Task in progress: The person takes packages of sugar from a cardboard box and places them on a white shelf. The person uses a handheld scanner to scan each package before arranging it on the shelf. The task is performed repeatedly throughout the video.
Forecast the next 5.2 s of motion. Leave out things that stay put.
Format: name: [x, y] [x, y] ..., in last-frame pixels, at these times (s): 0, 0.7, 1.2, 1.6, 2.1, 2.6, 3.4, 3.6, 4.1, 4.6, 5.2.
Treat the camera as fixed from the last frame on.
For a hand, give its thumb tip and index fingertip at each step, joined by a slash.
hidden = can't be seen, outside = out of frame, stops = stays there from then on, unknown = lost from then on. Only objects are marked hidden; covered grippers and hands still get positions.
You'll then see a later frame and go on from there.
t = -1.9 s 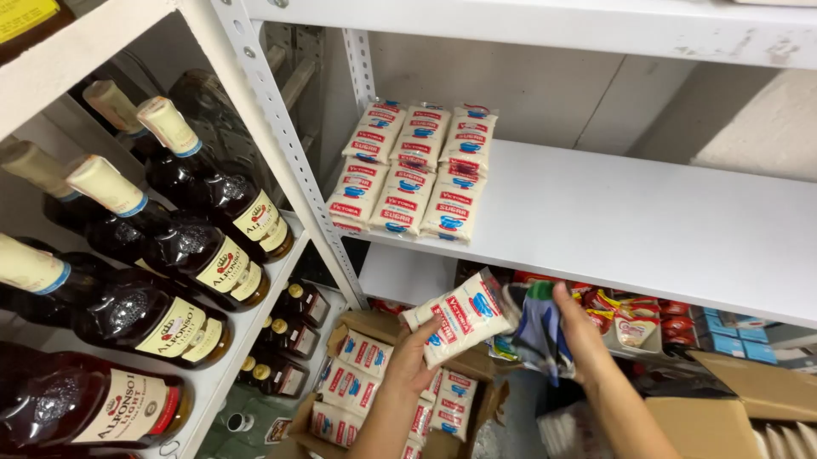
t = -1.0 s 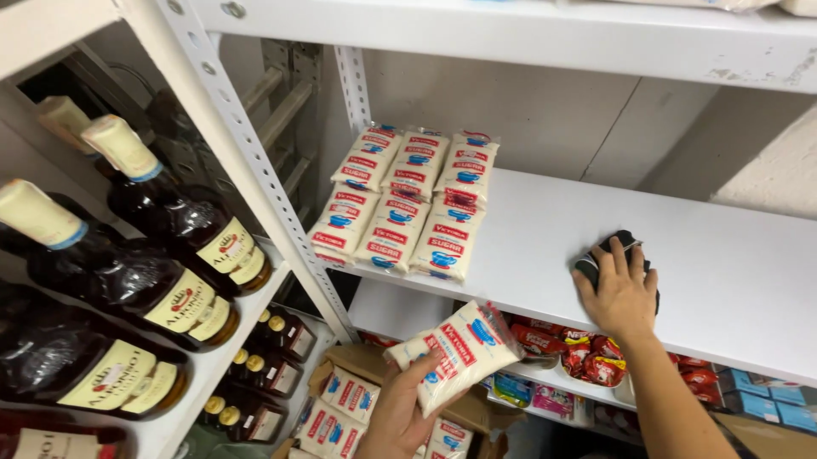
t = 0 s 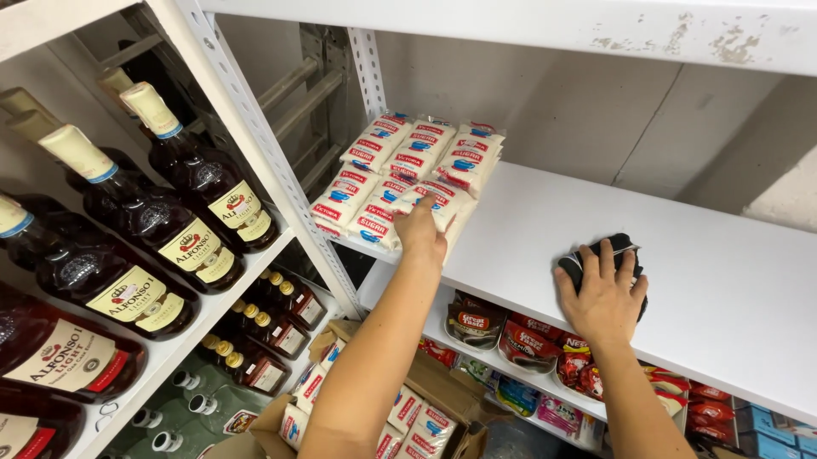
white Victoria sugar packet: [431, 207] [446, 203] [452, 203] [439, 214] [444, 212] [460, 225] stops
dark patterned cloth: [603, 269] [605, 270] [604, 268] [604, 270] [606, 268] [605, 268] [605, 268] [606, 270] [489, 347] outside outside
left hand: [433, 192]/[412, 186] [444, 193]/[420, 182] [439, 192]/[416, 192] [430, 227]/[381, 222] [463, 208]/[439, 171] [471, 206]/[446, 164] [466, 209]/[456, 178] [469, 210]/[460, 177] [460, 376]/[457, 350] outside [450, 426]/[445, 424]
right hand: [559, 271]/[585, 248] [561, 272]/[586, 246] [561, 271]/[586, 246] [562, 272]/[587, 247] [562, 273]/[589, 248] [561, 272]/[588, 247] [563, 272]/[590, 247] [564, 273]/[584, 245] [471, 366]/[478, 329] [509, 452]/outside outside

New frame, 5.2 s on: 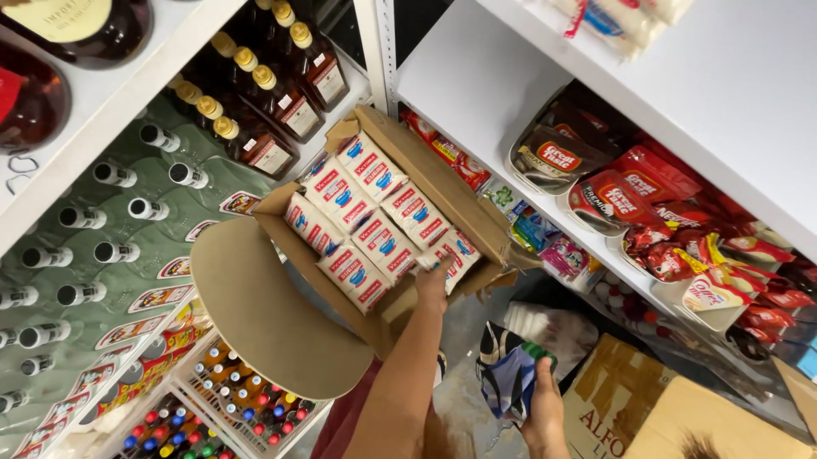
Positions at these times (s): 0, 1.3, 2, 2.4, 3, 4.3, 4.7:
white Victoria sugar packet: [451, 258] hidden hidden hidden hidden outside outside
dark patterned cloth: [513, 370] outside outside outside outside [491, 289] [493, 317]
left hand: [452, 257]/[444, 253] outside/[676, 422] outside/[578, 317] outside [432, 349]/[563, 307] [722, 249]/[665, 153] [649, 303]/[608, 255]
right hand: [549, 357]/[531, 358] outside outside outside outside [669, 318]/[579, 269] [652, 298]/[581, 268]

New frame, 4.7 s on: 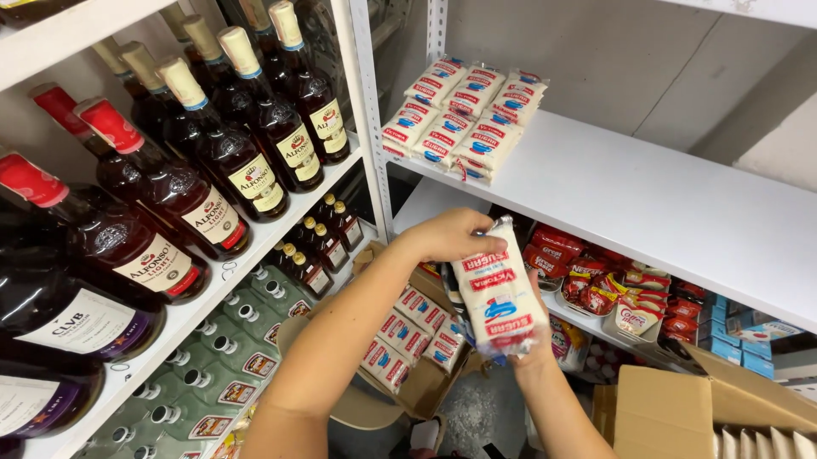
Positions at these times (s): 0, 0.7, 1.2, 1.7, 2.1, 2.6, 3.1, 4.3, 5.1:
white Victoria sugar packet: [498, 293] [478, 263] [447, 263] [434, 227] [431, 155] [450, 122] [456, 124] [449, 126] [448, 129]
dark patterned cloth: [465, 306] [518, 304] [518, 261] [523, 204] [546, 181] stops
left hand: [503, 251]/[495, 247] [463, 256]/[462, 242] [435, 270]/[433, 260] [427, 233]/[432, 234] [425, 167]/[424, 165] [452, 125]/[443, 124] [456, 123]/[451, 120] [464, 123]/[460, 102] [471, 129]/[470, 109]
right hand: [533, 273]/[500, 269] [517, 257]/[509, 254] [503, 225]/[497, 234] [515, 195]/[528, 186] [522, 192]/[538, 171] [516, 195]/[529, 173] stops

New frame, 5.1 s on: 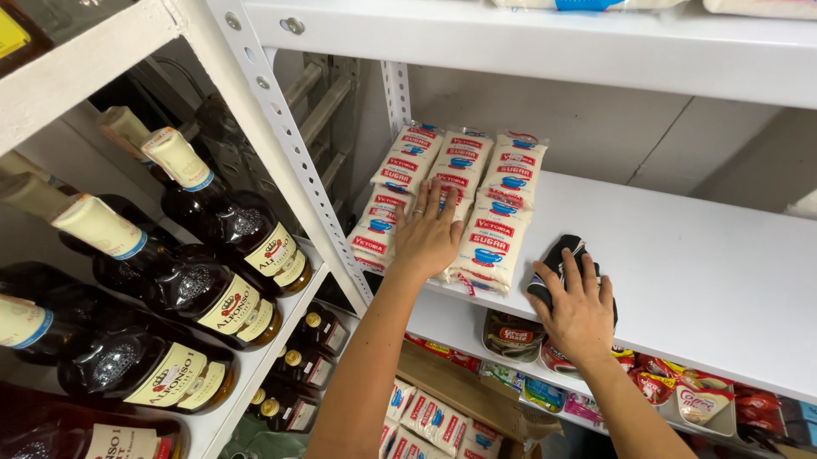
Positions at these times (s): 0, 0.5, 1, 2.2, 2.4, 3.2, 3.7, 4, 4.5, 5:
dark patterned cloth: [569, 272] [569, 271] [572, 273] [567, 278] [566, 279] [563, 282] [563, 285] [559, 295] [480, 447] [459, 453]
left hand: [459, 220]/[453, 191] [521, 235]/[522, 202] [524, 242]/[524, 201] [520, 307]/[466, 281] [522, 313]/[467, 283] [488, 306]/[461, 278] [484, 311]/[461, 282] [504, 345]/[473, 309] outside/[435, 444] outside/[442, 457]
right hand: [529, 298]/[538, 264] [529, 296]/[539, 264] [531, 297]/[540, 263] [527, 301]/[533, 269] [525, 302]/[532, 269] [510, 313]/[529, 281] [516, 316]/[531, 283] [535, 334]/[526, 298] [472, 431]/[478, 411] [452, 430]/[457, 420]

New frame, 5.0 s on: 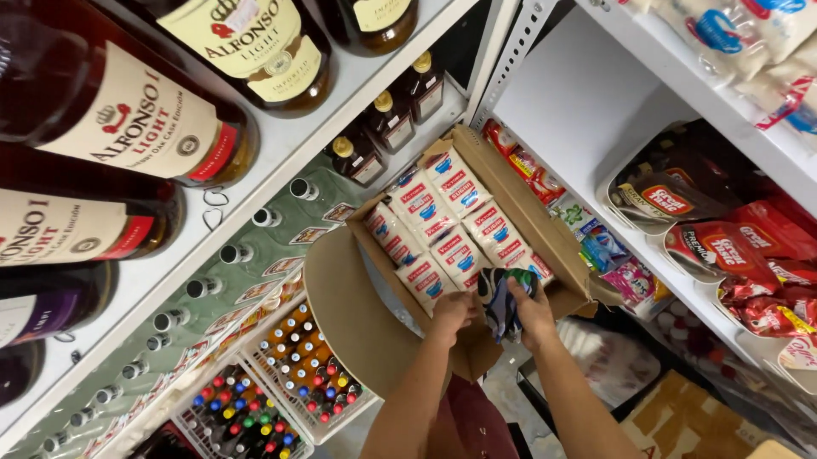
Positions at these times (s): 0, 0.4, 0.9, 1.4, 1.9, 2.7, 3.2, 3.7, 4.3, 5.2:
white Victoria sugar packet: [460, 258] [460, 258] [461, 263] [479, 306] outside outside hidden outside outside [651, 427]
dark patterned cloth: [506, 300] [518, 314] [533, 339] [542, 337] [724, 357] outside outside outside outside [656, 415]
left hand: [470, 293]/[476, 295] [475, 285]/[474, 286] [454, 269]/[472, 278] [463, 294]/[463, 284] [495, 357]/[519, 309] outside/[681, 400] outside/[538, 325] outside [402, 398]/[518, 325] [622, 278]/[604, 250]
right hand: [511, 279]/[515, 273] [526, 296]/[535, 289] [540, 322]/[545, 315] [563, 318]/[565, 305] [731, 373]/[772, 309] outside/[774, 326] outside outside outside [750, 348]/[615, 325]

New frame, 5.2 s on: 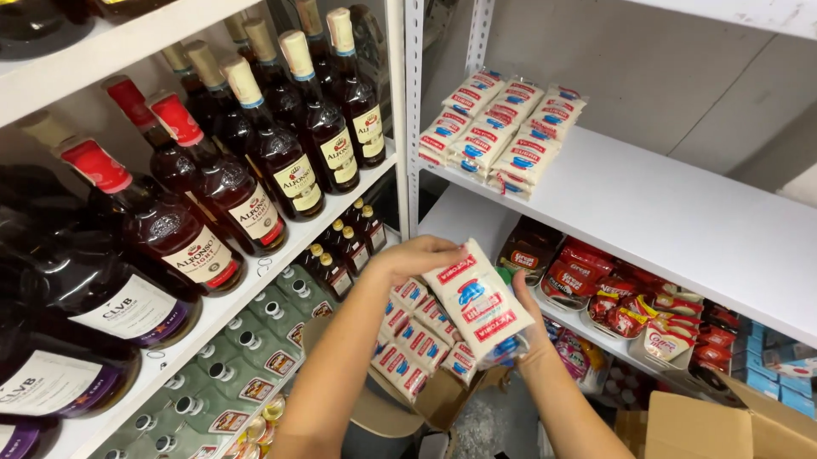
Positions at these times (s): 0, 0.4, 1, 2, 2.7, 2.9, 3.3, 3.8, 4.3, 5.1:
white Victoria sugar packet: [479, 301] [463, 246] [454, 133] [446, 125] [442, 134] stops
dark patterned cloth: [508, 325] [537, 265] [576, 195] stops
left hand: [463, 256]/[465, 257] [429, 238]/[436, 239] [441, 145]/[439, 142] [437, 123]/[432, 129] [431, 141]/[434, 141] [433, 156]/[431, 154] [471, 130]/[453, 102] [465, 129]/[446, 112] [505, 146]/[505, 126] [502, 149]/[506, 127]
right hand: [524, 272]/[475, 286] [560, 218]/[521, 221] [549, 192]/[571, 177] [547, 203]/[566, 180] [545, 206]/[565, 183] stops

